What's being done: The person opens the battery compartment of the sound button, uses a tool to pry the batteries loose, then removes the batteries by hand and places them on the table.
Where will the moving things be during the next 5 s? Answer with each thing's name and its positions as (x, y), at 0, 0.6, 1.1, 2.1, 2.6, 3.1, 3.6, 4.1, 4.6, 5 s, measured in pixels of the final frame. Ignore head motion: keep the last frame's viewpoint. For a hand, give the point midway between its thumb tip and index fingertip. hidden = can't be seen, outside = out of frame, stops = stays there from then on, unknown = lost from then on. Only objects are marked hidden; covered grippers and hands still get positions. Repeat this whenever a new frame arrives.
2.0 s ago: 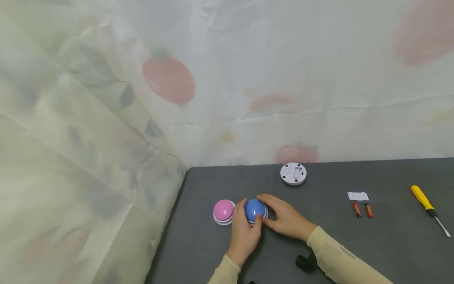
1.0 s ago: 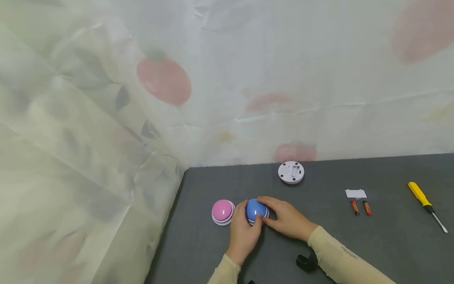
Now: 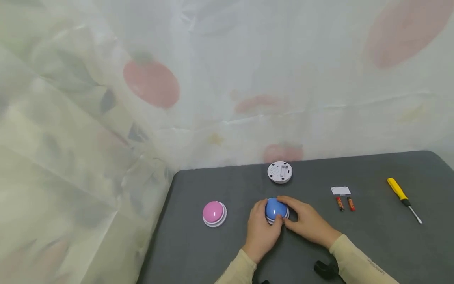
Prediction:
blue sound button: (277, 211) (293, 213) (295, 214) (295, 214) (295, 213) (294, 210) (295, 214) stops
left hand: (270, 208) (285, 213) (288, 216) (287, 216) (289, 215) (283, 209) (283, 210) (281, 208) (285, 212) (289, 215)
right hand: (274, 209) (292, 212) (296, 212) (297, 212) (296, 208) (297, 213) (298, 209) (300, 211) (300, 217) (299, 220)

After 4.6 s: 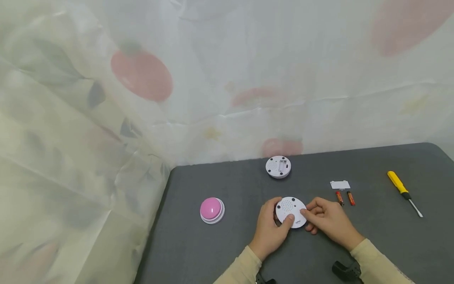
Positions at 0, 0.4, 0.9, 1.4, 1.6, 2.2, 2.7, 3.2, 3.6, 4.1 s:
white battery cover: (297, 218) (296, 219) (296, 219) (296, 217) (297, 217) (295, 216) (295, 216) (295, 214) (301, 207) (321, 210)
right hand: (299, 213) (298, 216) (292, 217) (292, 222) (292, 223) (289, 221) (290, 222) (293, 220) (301, 214) (319, 216)

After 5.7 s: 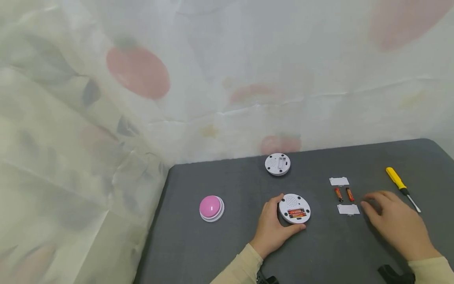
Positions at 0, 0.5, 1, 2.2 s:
yellow-handled screwdriver: (402, 187) (396, 176) (393, 183) (355, 187)
right hand: (359, 206) (393, 185) (397, 189) (352, 182)

